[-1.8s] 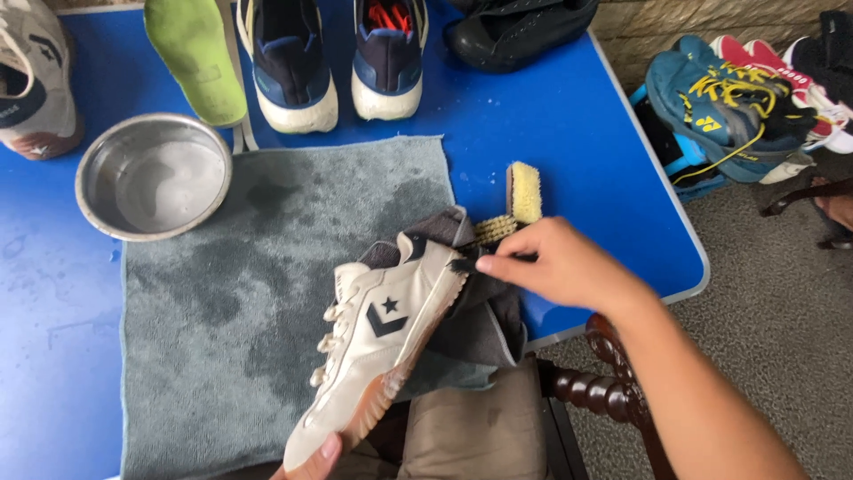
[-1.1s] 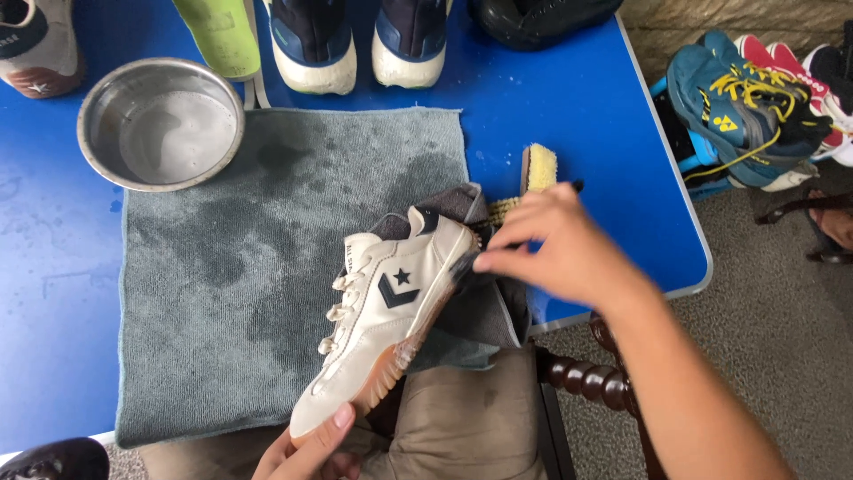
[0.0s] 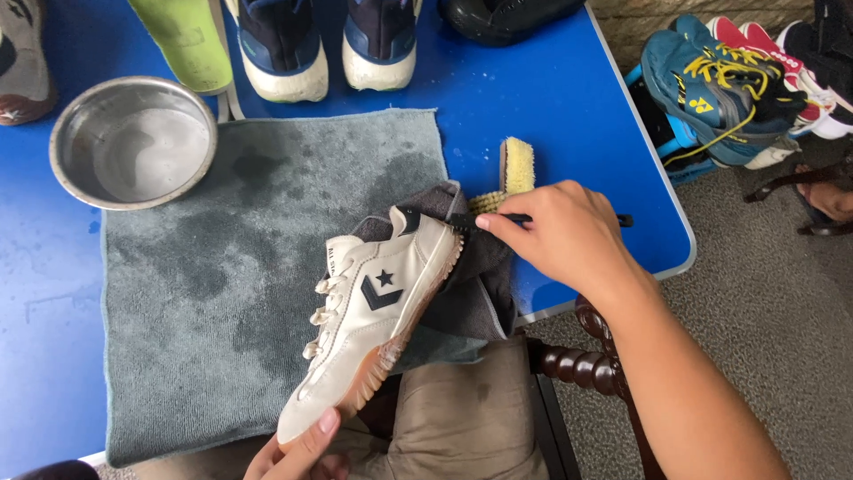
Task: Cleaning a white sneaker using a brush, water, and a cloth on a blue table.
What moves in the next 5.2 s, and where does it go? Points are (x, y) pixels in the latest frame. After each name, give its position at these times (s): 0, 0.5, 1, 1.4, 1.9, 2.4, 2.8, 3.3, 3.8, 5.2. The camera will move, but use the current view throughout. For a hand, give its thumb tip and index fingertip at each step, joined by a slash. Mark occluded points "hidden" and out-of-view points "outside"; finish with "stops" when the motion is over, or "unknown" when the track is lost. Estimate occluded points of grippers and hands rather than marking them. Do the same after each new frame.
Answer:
white Converse sneaker with gum sole: (373, 315) (375, 314) (384, 323) (383, 321) (384, 325) (371, 315) (361, 295) (294, 303) (268, 290) (334, 290)
thin black brush: (528, 220) (504, 232) (455, 320) (452, 316) (456, 316) (535, 195) (469, 180) (455, 184) stops
dark gray cloth: (473, 283) (473, 283) (473, 283) (473, 283) (473, 283) (473, 283) (473, 283) (473, 283) (444, 263) (520, 260)
left hand: (326, 409)/(342, 405) (317, 409)/(337, 401) (317, 414)/(338, 403) (321, 414)/(343, 399) (319, 420)/(344, 400) (326, 411)/(354, 387) (304, 410)/(340, 383) (293, 419)/(333, 398) (329, 447)/(327, 410) (346, 427)/(330, 378)
right hand: (484, 223)/(485, 223) (481, 223)/(477, 214) (458, 256)/(449, 238) (457, 254)/(443, 229) (466, 241)/(446, 210) (516, 199)/(497, 164) (493, 180)/(474, 145) (466, 345)/(483, 315) (353, 323)/(357, 289) (599, 264)/(599, 247)

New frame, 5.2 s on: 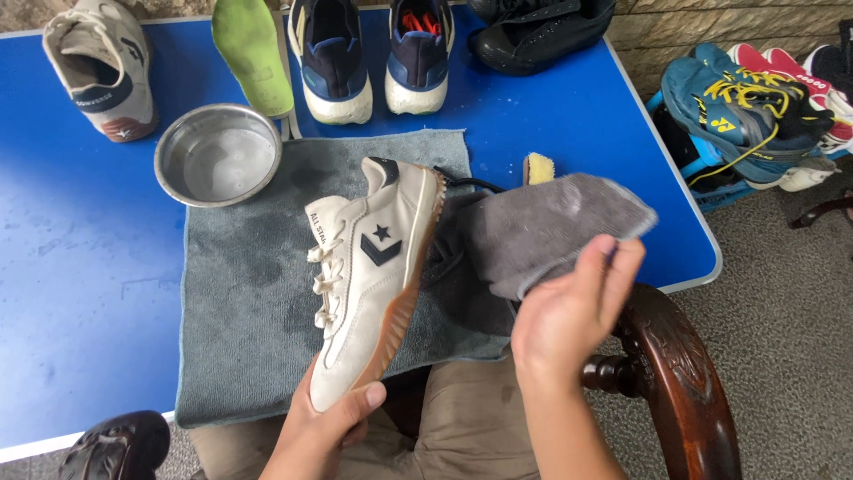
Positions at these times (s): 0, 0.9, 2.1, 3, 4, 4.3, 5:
white Converse sneaker with gum sole: (372, 273) (398, 290) (368, 267) (318, 239) (329, 252) (333, 249) (358, 263)
thin black brush: (477, 183) (477, 183) (477, 183) (477, 183) (477, 183) (477, 183) (475, 165)
dark gray cloth: (533, 240) (491, 217) (509, 242) (471, 268) (425, 328) (486, 274) (455, 294)
left hand: (378, 390)/(365, 352) (387, 424)/(355, 348) (358, 397)/(348, 330) (325, 348)/(307, 289) (333, 369)/(294, 330) (337, 368)/(301, 322) (360, 384)/(310, 337)
right hand: (602, 243)/(604, 232) (508, 202)/(496, 195) (574, 231)/(560, 226) (556, 247)/(539, 238) (414, 393)/(392, 379) (548, 276)/(539, 271) (486, 169)/(485, 167)

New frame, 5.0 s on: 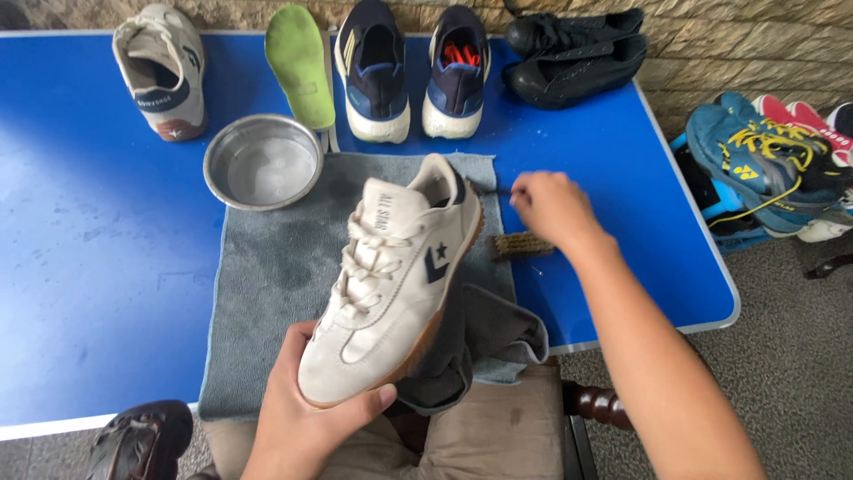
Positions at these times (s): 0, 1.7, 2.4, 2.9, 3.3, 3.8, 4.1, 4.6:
white Converse sneaker with gum sole: (393, 277) (437, 352) (441, 353) (436, 351) (434, 354) (442, 363) (448, 366) (449, 371)
thin black brush: (507, 192) (531, 173) (316, 138) (305, 140) (315, 115) (490, 224) (473, 281) (459, 301)
left hand: (388, 396)/(340, 345) (404, 414)/(400, 406) (397, 378)/(402, 388) (397, 385)/(396, 377) (400, 382)/(398, 377) (413, 395)/(404, 374) (423, 400)/(408, 377) (424, 404)/(407, 379)
right hand: (517, 197)/(515, 194) (521, 189)/(521, 192) (352, 150)/(336, 132) (336, 138)/(312, 126) (348, 134)/(329, 115) (475, 230)/(516, 218) (452, 303)/(484, 272) (442, 316)/(466, 292)

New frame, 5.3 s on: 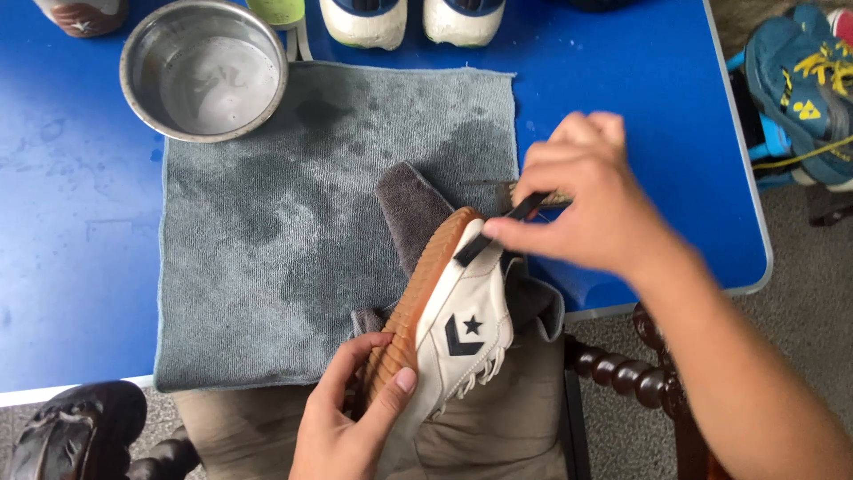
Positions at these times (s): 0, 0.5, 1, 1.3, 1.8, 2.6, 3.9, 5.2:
thin black brush: (524, 209) (535, 179) (521, 198) (494, 215) (454, 285) (458, 281) (459, 280) (490, 264)
right hand: (477, 243)/(513, 234) (491, 207)/(523, 206) (486, 210)/(505, 216) (479, 219)/(489, 230) (445, 283)/(457, 274) (437, 284)/(459, 283) (440, 276)/(457, 271) (448, 287)/(472, 286)

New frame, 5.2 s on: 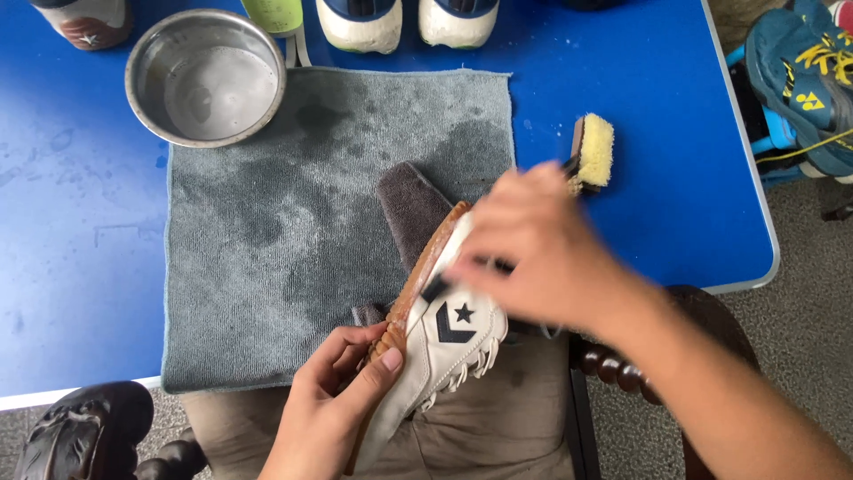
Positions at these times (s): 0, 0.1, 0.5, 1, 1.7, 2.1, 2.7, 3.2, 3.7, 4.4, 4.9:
white Converse sneaker with gum sole: (440, 336) (435, 338) (439, 327) (442, 325) (432, 324) (436, 323) (431, 325) (439, 327) (436, 325) (323, 299) (340, 291)
thin black brush: (480, 256) (461, 284) (498, 221) (520, 185) (541, 172) (544, 177) (525, 200) (492, 249) (498, 249) (503, 160) (503, 160)
dark gray cloth: (414, 216) (414, 216) (414, 216) (414, 216) (414, 216) (414, 216) (414, 216) (414, 216) (414, 216) (414, 216) (468, 276)
left hand: (396, 357)/(393, 344) (396, 361)/(395, 344) (391, 360)/(389, 340) (390, 364)/(392, 340) (382, 363)/(383, 336) (380, 362)/(382, 336) (379, 362)/(380, 337) (396, 368)/(391, 339) (380, 358)/(381, 339) (320, 298)/(346, 316) (297, 324)/(309, 321)
right hand: (438, 280)/(462, 279) (434, 292)/(459, 291) (456, 256)/(465, 249) (482, 217)/(493, 220) (505, 189)/(499, 192) (510, 187)/(505, 190) (501, 206)/(492, 213) (467, 243)/(498, 269) (481, 234)/(522, 267) (479, 198)/(464, 170) (470, 224)/(440, 198)

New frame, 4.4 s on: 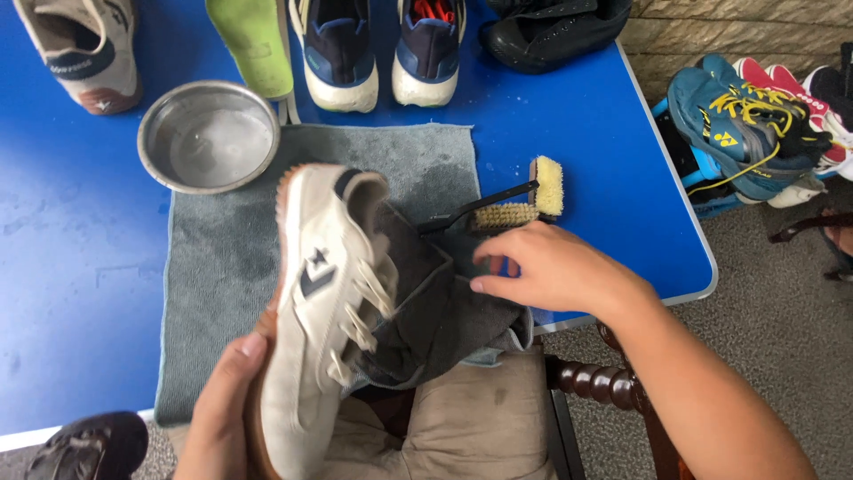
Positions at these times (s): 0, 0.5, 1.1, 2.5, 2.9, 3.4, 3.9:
white Converse sneaker with gum sole: (320, 309) (333, 310) (382, 324) (350, 310) (370, 304) (375, 316) (375, 318)
dark gray cloth: (437, 309) (443, 304) (423, 269) (408, 282) (400, 296) (405, 297) (398, 304)
left hand: (317, 307)/(339, 325) (294, 338)/(304, 337) (356, 376)/(336, 348) (357, 369)/(337, 341) (369, 380)/(340, 331) (384, 396)/(357, 349) (380, 397)/(360, 350)
right hand: (453, 228)/(440, 205) (446, 250)/(420, 229) (430, 268)/(425, 270) (384, 363)/(375, 363) (430, 319)/(421, 319) (407, 356)/(379, 348) (420, 351)/(389, 346)

